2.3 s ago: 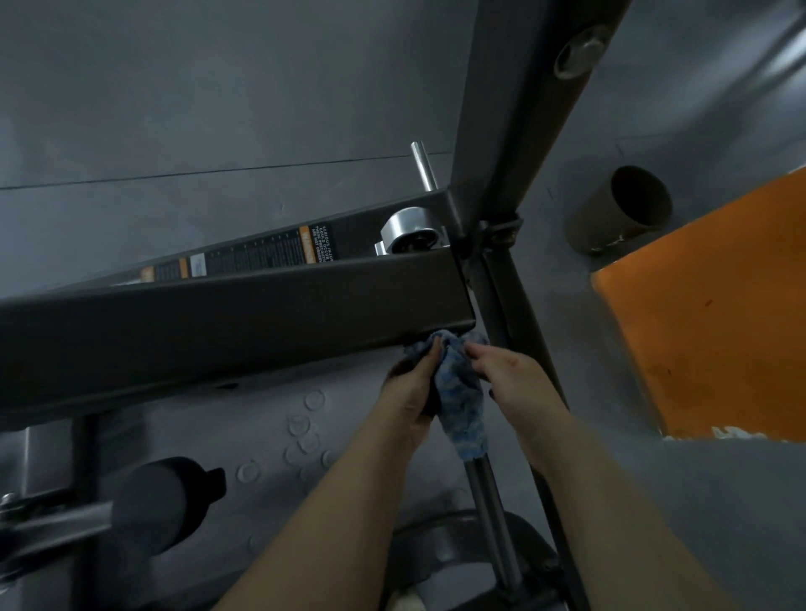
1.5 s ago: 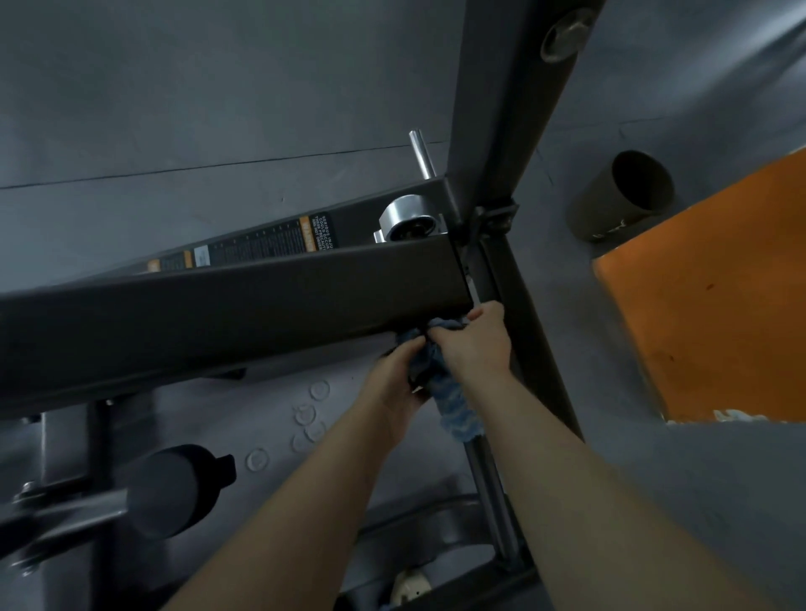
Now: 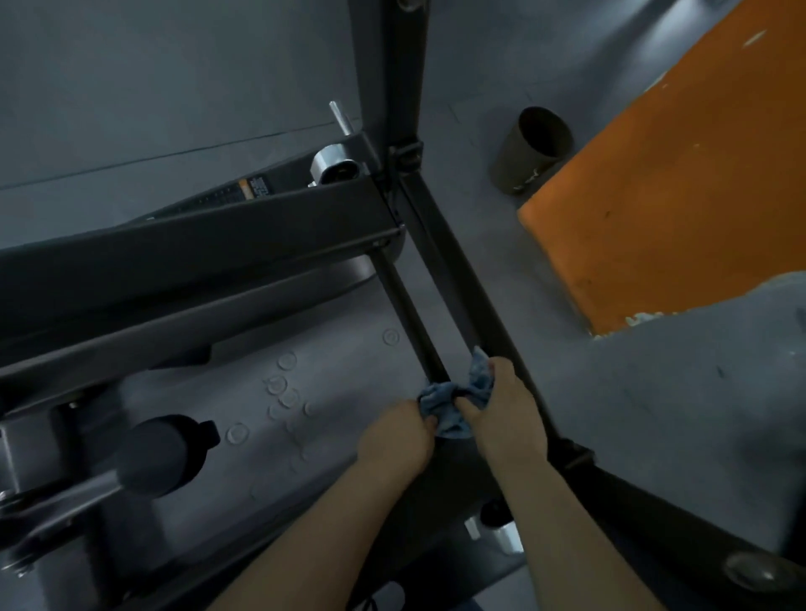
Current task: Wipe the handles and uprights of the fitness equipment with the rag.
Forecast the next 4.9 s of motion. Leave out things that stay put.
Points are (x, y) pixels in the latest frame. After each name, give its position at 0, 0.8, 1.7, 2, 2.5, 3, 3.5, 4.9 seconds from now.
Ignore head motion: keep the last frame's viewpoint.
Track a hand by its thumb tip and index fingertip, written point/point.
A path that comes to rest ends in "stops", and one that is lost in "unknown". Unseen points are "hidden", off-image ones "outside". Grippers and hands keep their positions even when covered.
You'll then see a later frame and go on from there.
blue rag: (453, 398) (442, 396) (432, 391) (442, 345) (416, 147) (402, 156) (403, 149) (468, 228)
left hand: (434, 411)/(424, 419) (452, 398)/(433, 409) (431, 399)/(427, 416) (426, 345)/(430, 352) (377, 164)/(384, 162) (390, 166)/(388, 171) (391, 148)/(390, 156) (466, 225)/(464, 236)
right hand: (458, 399)/(485, 365) (434, 424)/(454, 400) (443, 400)/(453, 389) (460, 353)/(462, 341) (422, 155)/(446, 123) (421, 145)/(414, 150) (407, 141)/(411, 131) (468, 240)/(492, 233)

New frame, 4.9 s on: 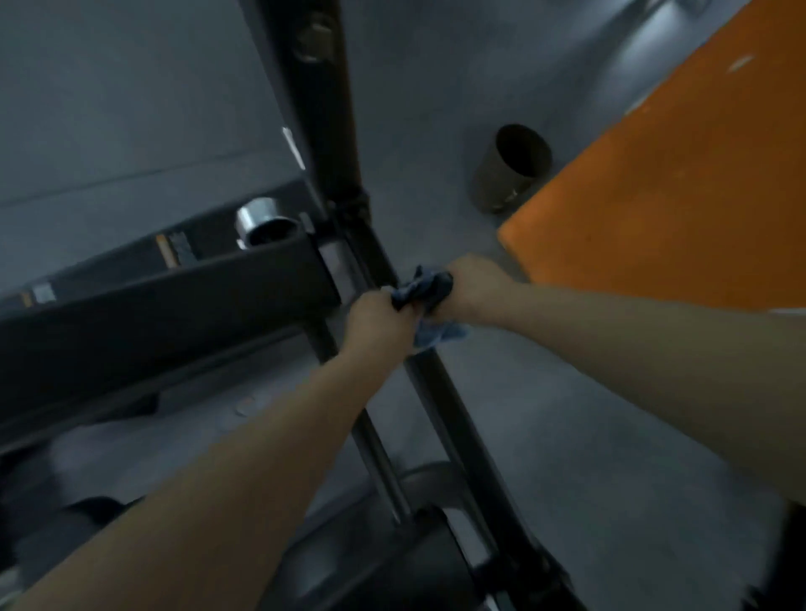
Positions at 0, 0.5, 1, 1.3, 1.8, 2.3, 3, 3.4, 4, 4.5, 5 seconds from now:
blue rag: (423, 300) (545, 594) (533, 561) (532, 566) (521, 560) (524, 565) (530, 560) (520, 554) (540, 564) outside hidden
right hand: (424, 313)/(451, 306) (539, 605)/outside (529, 606)/(567, 589) (535, 606)/(538, 566) (503, 544)/(507, 502) (506, 558)/(508, 524) (515, 593)/(528, 579) (515, 560)/(493, 509) (528, 571)/(528, 517) outside unknown

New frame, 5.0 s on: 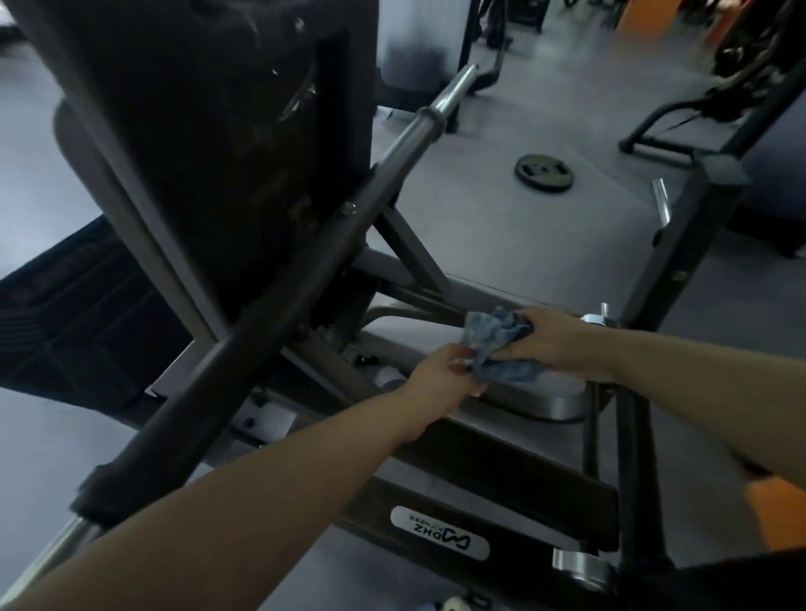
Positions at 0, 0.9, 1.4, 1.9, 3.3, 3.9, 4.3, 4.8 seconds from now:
blue rag: (497, 344) (392, 415) (390, 424) (408, 414) (390, 420) (427, 309) (430, 280) (437, 287)
left hand: (487, 384)/(483, 356) (364, 443)/(366, 434) (373, 436)/(346, 405) (438, 466)/(411, 437) (382, 440)/(362, 416) (419, 308)/(410, 304) (422, 278)/(410, 277) (446, 293)/(434, 286)
right hand: (484, 360)/(488, 349) (395, 439)/(418, 396) (398, 450)/(402, 417) (412, 416)/(404, 403) (392, 426)/(392, 419) (440, 316)/(440, 308) (441, 288)/(447, 276) (442, 276)/(440, 282)

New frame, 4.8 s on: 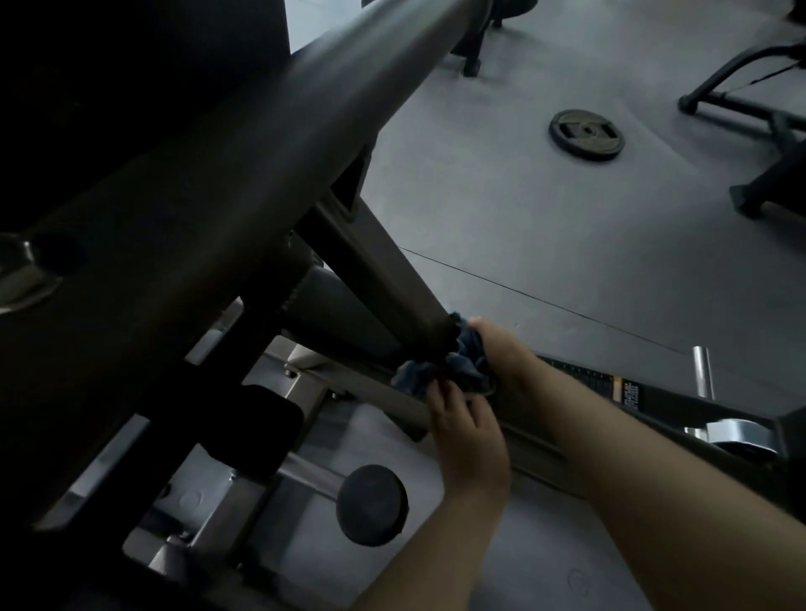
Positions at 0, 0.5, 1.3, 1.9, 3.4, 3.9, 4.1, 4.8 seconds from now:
blue rag: (451, 363) (448, 355) (464, 371) (374, 195) (323, 473) outside outside outside
left hand: (470, 389)/(445, 362) (474, 383)/(415, 345) (453, 403)/(448, 372) (370, 239)/(354, 200) (276, 525)/(283, 492) outside outside outside
right hand: (461, 336)/(456, 348) (450, 301)/(446, 319) (473, 388)/(455, 384) (375, 190)/(355, 174) (343, 514)/(306, 492) outside outside outside

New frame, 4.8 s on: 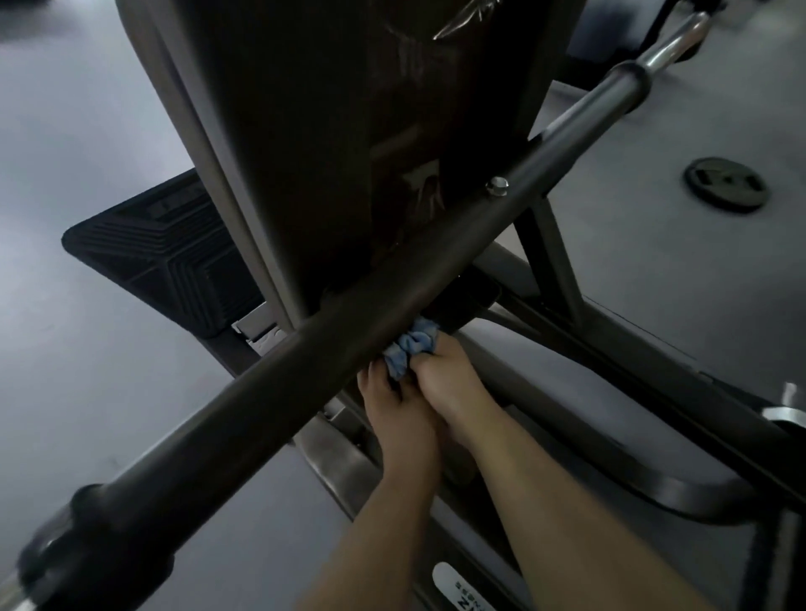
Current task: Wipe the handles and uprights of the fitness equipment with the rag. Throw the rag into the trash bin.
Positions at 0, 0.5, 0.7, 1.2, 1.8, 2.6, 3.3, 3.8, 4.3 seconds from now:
blue rag: (411, 345) (797, 514) hidden hidden hidden hidden outside outside outside
left hand: (404, 364)/(396, 330) (754, 592)/outside unknown
right hand: (409, 355)/(386, 344) (773, 566)/(747, 484) unknown

